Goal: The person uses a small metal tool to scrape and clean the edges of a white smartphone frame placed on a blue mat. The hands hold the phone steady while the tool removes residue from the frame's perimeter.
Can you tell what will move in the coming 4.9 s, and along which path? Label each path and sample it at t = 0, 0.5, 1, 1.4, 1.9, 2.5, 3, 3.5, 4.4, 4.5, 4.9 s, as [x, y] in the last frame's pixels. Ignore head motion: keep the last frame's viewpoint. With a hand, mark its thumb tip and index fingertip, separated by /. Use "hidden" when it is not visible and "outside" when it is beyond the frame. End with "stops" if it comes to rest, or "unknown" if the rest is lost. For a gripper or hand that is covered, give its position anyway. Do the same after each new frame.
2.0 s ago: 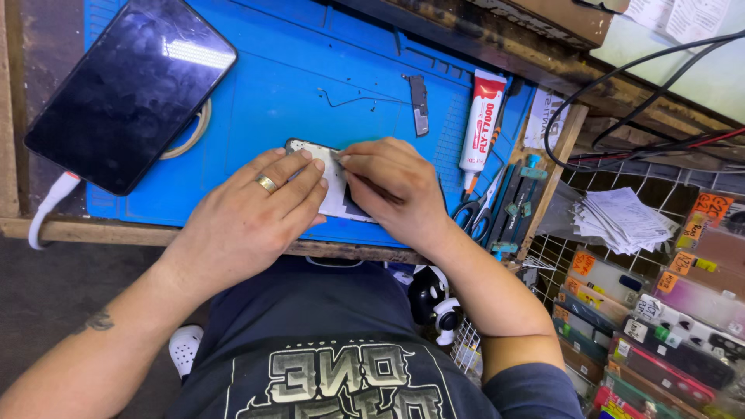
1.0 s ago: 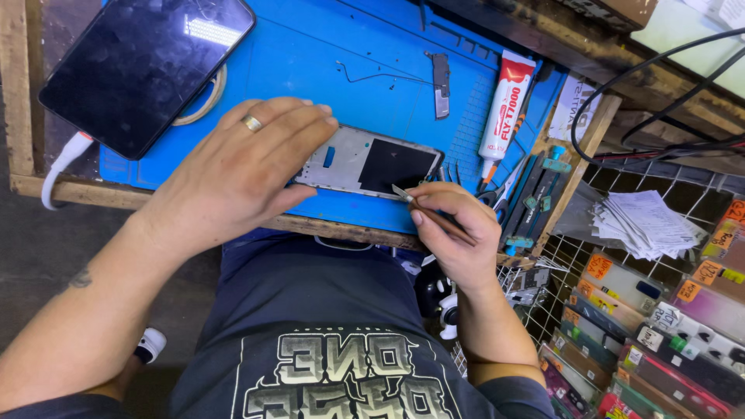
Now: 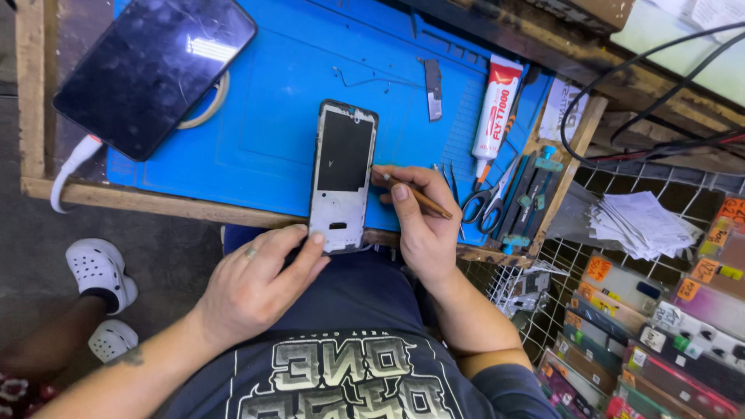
white and black smartphone frame: [342, 178] [355, 187] stops
small scraping knife with copper handle: [416, 194] [411, 208] [397, 212] [395, 214] [395, 216] [400, 216] [394, 211] [395, 211] [420, 214] [419, 215] [403, 200]
left hand: [322, 260]/[317, 234] [347, 195]/[330, 122] [350, 203]/[338, 130] [352, 203]/[337, 130] [352, 201]/[338, 128] [353, 203]/[339, 128] [354, 204]/[340, 129] [354, 203]/[340, 128] [356, 200]/[368, 144] [354, 200]/[372, 150] [357, 205]/[361, 145]
right hand: [398, 186]/[394, 173] [395, 201]/[403, 188] [382, 195]/[390, 187] [380, 197]/[387, 188] [381, 200]/[387, 192] [389, 205]/[393, 193] [380, 193]/[387, 186] [381, 198]/[386, 190] [402, 193]/[410, 184] [399, 195]/[405, 186] [389, 186]/[395, 175]

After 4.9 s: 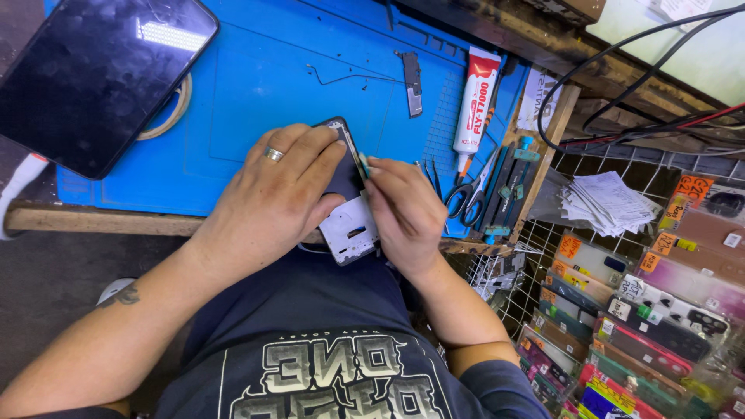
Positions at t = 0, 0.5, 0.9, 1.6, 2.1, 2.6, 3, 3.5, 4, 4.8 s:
small scraping knife with copper handle: [385, 198] [379, 149] [382, 138] [455, 274] [444, 265] [390, 213] [379, 207] [391, 220] [384, 219] [405, 219]
left hand: [338, 206]/[340, 144] [333, 208]/[328, 123] [334, 209]/[329, 122] [331, 202]/[324, 123] [280, 173]/[275, 127] [339, 209]/[325, 131] [340, 213]/[328, 137] [342, 211]/[330, 136] [341, 212]/[329, 137] [347, 214]/[339, 132]
right hand: [371, 184]/[376, 173] [362, 169]/[360, 154] [364, 140]/[364, 126] [448, 297]/[438, 281] [432, 275]/[422, 265] [375, 203]/[379, 187] [365, 200]/[369, 185] [377, 201]/[384, 192] [372, 199]/[378, 190] [390, 208]/[392, 195]

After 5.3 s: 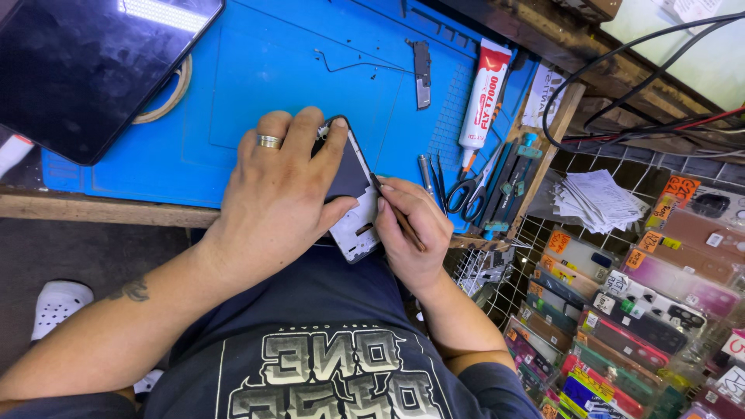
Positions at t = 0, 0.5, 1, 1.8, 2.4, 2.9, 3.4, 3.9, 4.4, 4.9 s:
small scraping knife with copper handle: [399, 215] [398, 215] [399, 214] [400, 212] [392, 202] [392, 200] [392, 195] [390, 190] [396, 200] [382, 199]
right hand: [383, 198]/[388, 188] [383, 197]/[388, 189] [384, 195]/[387, 187] [384, 194]/[386, 183] [378, 187]/[381, 177] [377, 184]/[379, 172] [377, 178]/[378, 166] [374, 172]/[377, 160] [381, 182]/[382, 169] [370, 198]/[364, 176]

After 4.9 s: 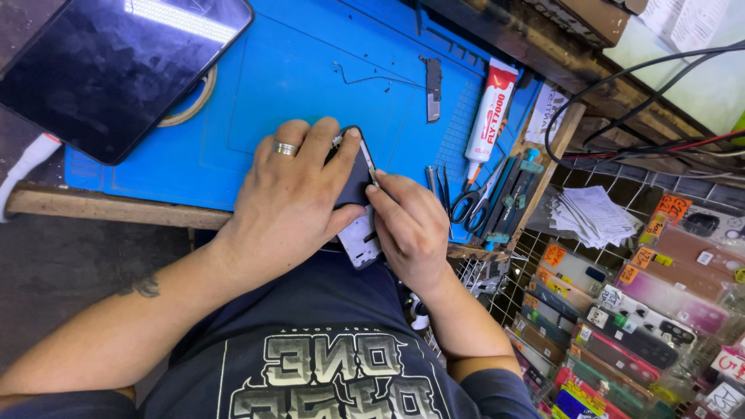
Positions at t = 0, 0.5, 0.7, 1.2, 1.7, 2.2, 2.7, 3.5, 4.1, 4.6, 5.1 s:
small scraping knife with copper handle: [388, 207] [381, 199] [382, 201] [383, 203] [381, 199] [383, 201] [374, 178] [400, 219] [388, 224] [395, 224] [393, 214]
right hand: [375, 206]/[371, 184] [375, 199]/[370, 177] [375, 200]/[371, 180] [375, 200]/[371, 180] [374, 199]/[371, 177] [374, 196]/[370, 178] [367, 183]/[363, 160] [385, 202]/[393, 193] [376, 201]/[381, 192] [380, 200]/[389, 195] [378, 192]/[387, 187]

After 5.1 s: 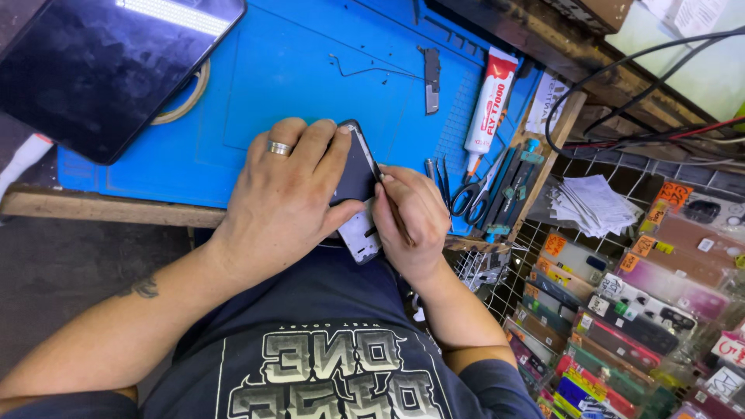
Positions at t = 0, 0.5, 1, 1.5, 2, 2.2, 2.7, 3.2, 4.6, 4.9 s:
small scraping knife with copper handle: [393, 208] [398, 215] [396, 202] [397, 201] [400, 207] [395, 189] stops
right hand: [378, 186]/[386, 181] [382, 190]/[389, 183] [380, 182]/[386, 174] [383, 181]/[389, 173] [385, 184]/[390, 177] [380, 169]/[385, 162] [379, 162]/[384, 155] stops

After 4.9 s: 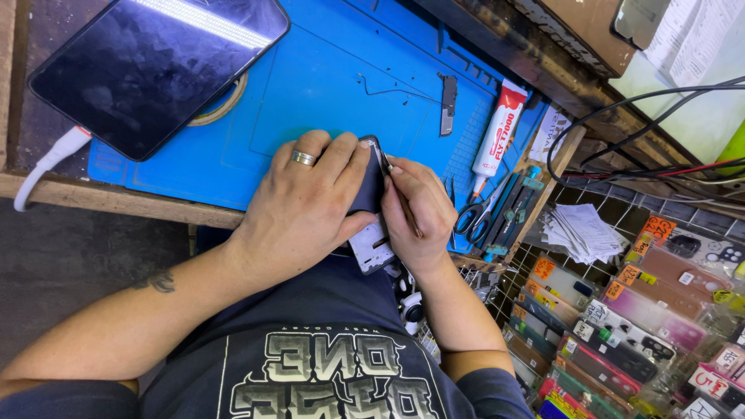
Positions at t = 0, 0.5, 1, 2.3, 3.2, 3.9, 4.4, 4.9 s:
small scraping knife with copper handle: [403, 199] [401, 197] [400, 182] [410, 198] [404, 194] [390, 195] [390, 190] [390, 199]

